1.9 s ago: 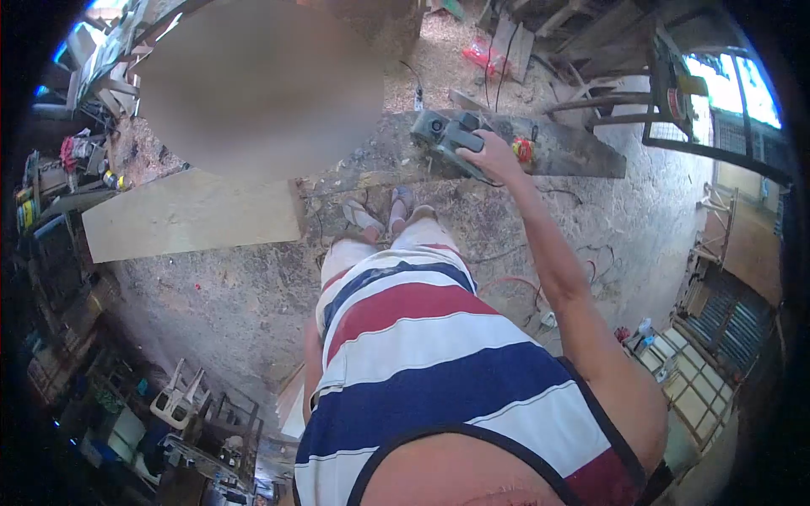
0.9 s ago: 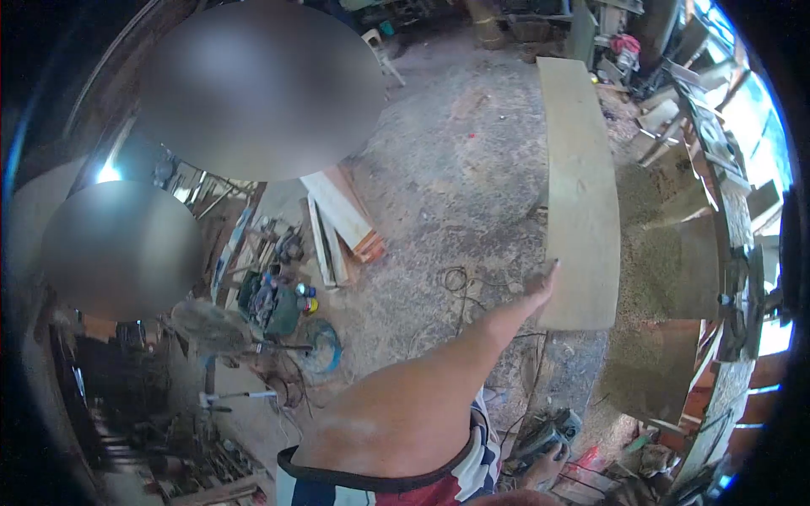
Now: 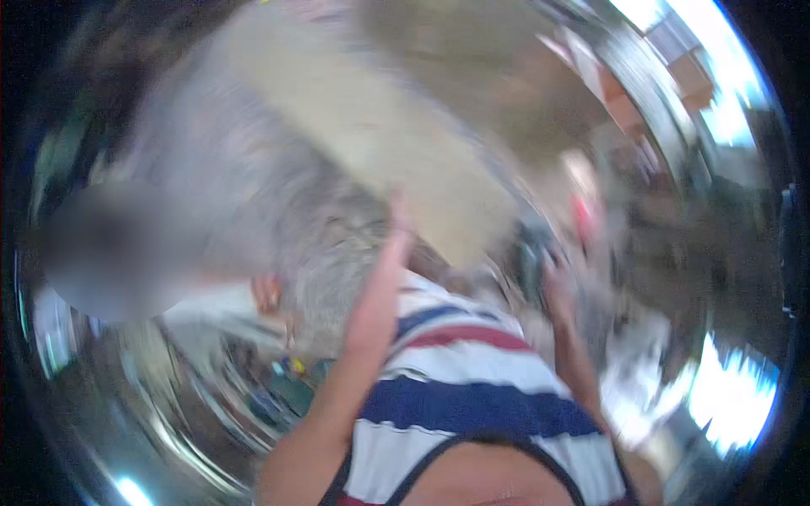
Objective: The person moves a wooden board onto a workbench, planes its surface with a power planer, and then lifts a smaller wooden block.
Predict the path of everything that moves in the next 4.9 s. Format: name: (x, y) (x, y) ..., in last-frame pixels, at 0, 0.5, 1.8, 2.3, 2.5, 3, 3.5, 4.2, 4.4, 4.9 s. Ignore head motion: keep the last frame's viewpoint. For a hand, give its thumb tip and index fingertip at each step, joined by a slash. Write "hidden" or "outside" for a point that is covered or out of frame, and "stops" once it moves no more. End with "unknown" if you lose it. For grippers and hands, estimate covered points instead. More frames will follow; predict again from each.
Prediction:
long pale wooden board: (367, 126) (375, 129) (366, 132) (363, 114) (356, 112) (377, 124) (411, 139) (410, 134) (427, 146) (431, 157)
grey-green electric planer: (537, 257) (552, 276) (568, 303) (573, 297) stops
left hand: (403, 194)/(409, 195) (405, 176)/(407, 177) (397, 180)/(399, 185) (405, 185)/(407, 189) (355, 160)/(372, 166) (338, 126)/(353, 134) (391, 160)/(398, 166) (390, 138)/(370, 150) (435, 170)/(395, 154) (518, 326)/(517, 316)
right hand: (544, 256)/(549, 246) (578, 299)/(591, 296) (578, 311)/(587, 306) (502, 212)/(522, 198) (494, 202)/(512, 190) (514, 225)/(531, 218) (546, 258)/(562, 253) (539, 231)/(558, 228) (541, 230)/(560, 233) (576, 277)/(591, 257)

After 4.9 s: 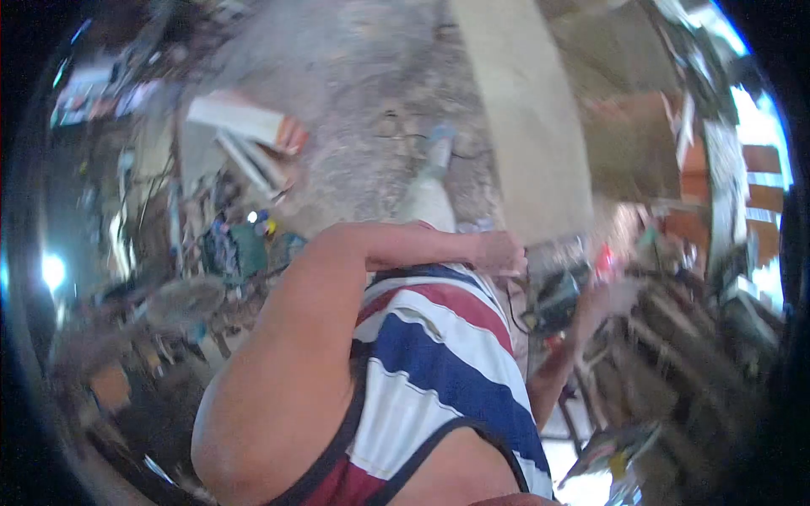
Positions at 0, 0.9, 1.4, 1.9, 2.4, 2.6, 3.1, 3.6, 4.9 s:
long pale wooden board: (525, 82) (525, 82) (500, 39) (498, 26) (500, 29) (502, 30) (499, 30) (510, 45) (523, 88)
left hand: (506, 274)/(511, 264) (369, 297)/(370, 298) (352, 266)/(357, 268) (368, 261)/(372, 267) (345, 193)/(352, 196) (358, 195)/(359, 197) (371, 269)/(371, 278) (328, 237)/(336, 241) (433, 289)/(431, 281)
right hand: (588, 263)/(610, 256) (588, 290)/(606, 295) (546, 206)/(576, 193) (537, 197)/(569, 183) (532, 202)/(567, 184) (533, 206)/(569, 188) (536, 208)/(575, 189) (544, 202)/(581, 178) (566, 314)/(583, 308)

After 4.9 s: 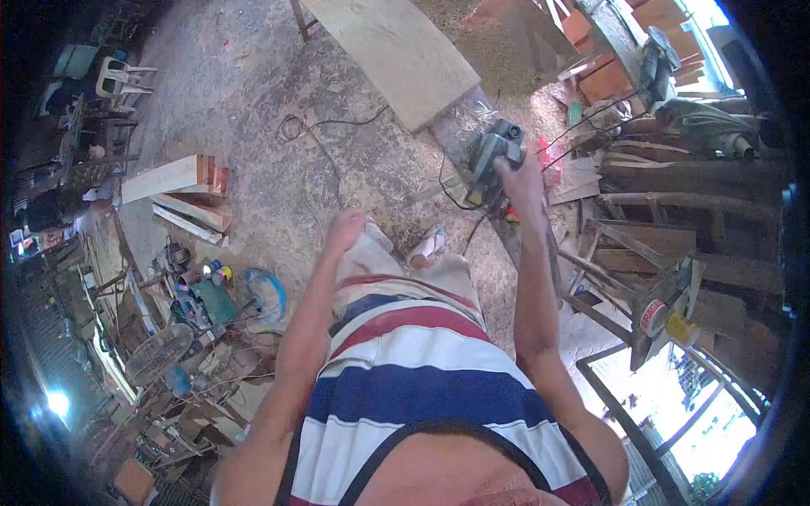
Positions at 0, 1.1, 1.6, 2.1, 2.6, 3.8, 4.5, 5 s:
grey-green electric planer: (494, 158) (443, 155) (348, 34) (323, 9) (438, 150) (407, 97) (399, 63) (390, 86)
black power cord: (445, 190) (364, 239) (314, 163) (305, 115) (357, 214) (336, 177) (329, 141) (355, 176)
left hand: (364, 216)/(362, 213) (312, 270)/(305, 273) (293, 216)/(306, 230) (272, 186)/(283, 199) (304, 221)/(305, 234) (284, 197)/(298, 213) (291, 190)/(309, 202) (330, 231)/(327, 234)
right hand: (501, 160)/(517, 149) (437, 158)/(439, 137) (323, 20)/(333, 9) outside (426, 146)/(430, 124) (393, 88)/(398, 71) (380, 44)/(390, 33) (375, 79)/(378, 64)

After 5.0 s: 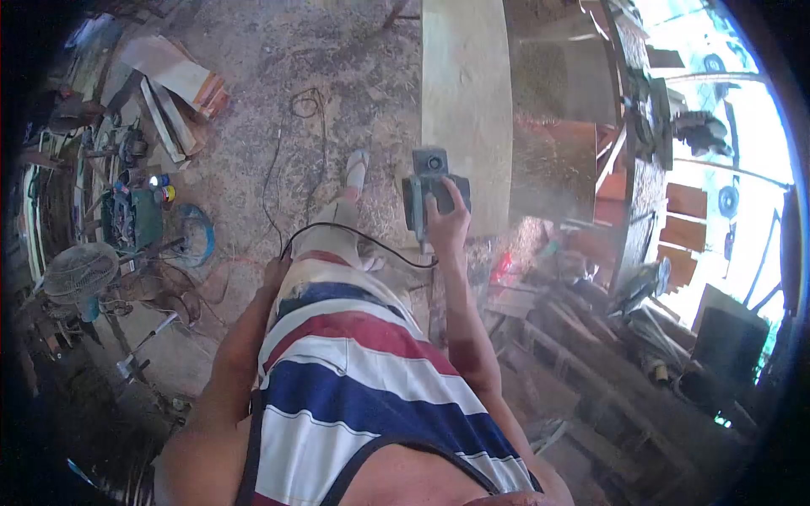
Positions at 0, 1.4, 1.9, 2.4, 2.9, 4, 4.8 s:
grey-green electric planer: (434, 192) outside (439, 140) outside outside (435, 110) outside
black power cord: (344, 228) (294, 78) (344, 117) (339, 49) (342, 54) (337, 121) (344, 66)
left hand: (293, 260)/(288, 256) (251, 113)/(255, 144) (287, 119)/(274, 136) (279, 83)/(285, 111) (277, 96)/(277, 124) (271, 131)/(267, 150) (281, 116)/(284, 139)
right hand: (432, 197)/(444, 180) outside (429, 157)/(445, 140) outside outside (432, 123)/(446, 109) outside

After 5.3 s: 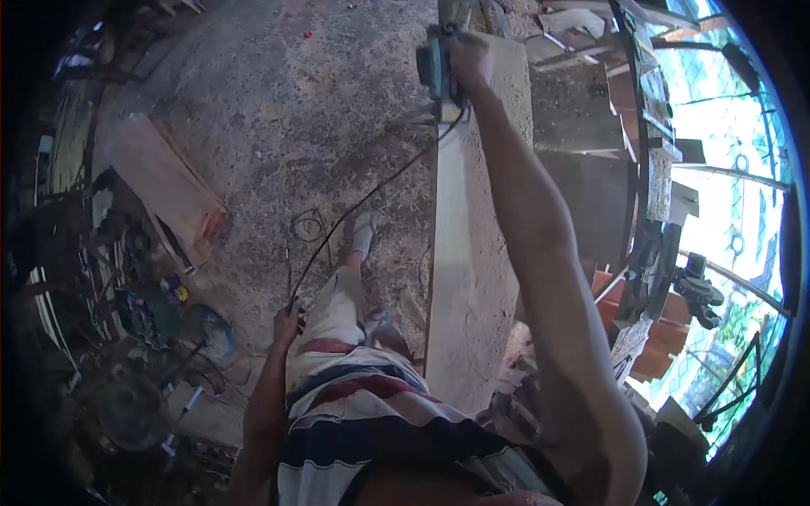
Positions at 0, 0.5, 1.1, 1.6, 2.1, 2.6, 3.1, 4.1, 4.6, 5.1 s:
grey-green electric planer: (445, 66) (444, 91) (439, 421) (456, 313) (459, 186) (442, 33) (443, 189) (449, 406) (460, 302) (460, 159)
black power cord: (361, 202) (330, 183) (355, 346) (352, 273) (339, 237) (333, 150) (322, 200) (365, 330) (349, 299) (365, 252)
left hand: (296, 300)/(303, 311) (262, 284)/(276, 297) (305, 342)/(294, 341) (293, 325)/(300, 333) (290, 307)/(297, 318) (269, 248)/(288, 263) (261, 288)/(273, 298) (303, 350)/(302, 355) (298, 359)/(301, 364) (309, 334)/(310, 343)
right hand: (444, 41)/(453, 39) (458, 45)/(463, 49) (430, 432)/(443, 421) (446, 316)/(462, 297) (448, 173)/(466, 156) (437, 10)/(448, 6) (448, 171)/(461, 155) (436, 412)/(451, 398) (453, 295)/(471, 274) (462, 138)/(476, 126)

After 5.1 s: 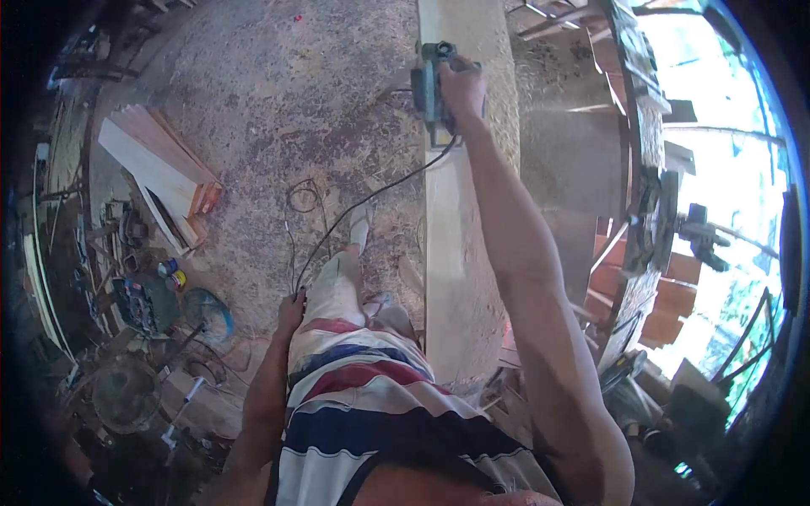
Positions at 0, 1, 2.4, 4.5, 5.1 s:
grey-green electric planer: (443, 86) (445, 191) (426, 34) (455, 60) (472, 256)
black power cord: (358, 202) (318, 220) (323, 120) (336, 128) (368, 229)
left hand: (302, 289)/(304, 301) (272, 264)/(276, 278) (265, 206)/(279, 224) (276, 212)/(285, 228) (310, 249)/(306, 262)
right hand: (442, 63)/(455, 57) (439, 202)/(451, 182) outside (464, 38)/(464, 38) (465, 271)/(481, 251)

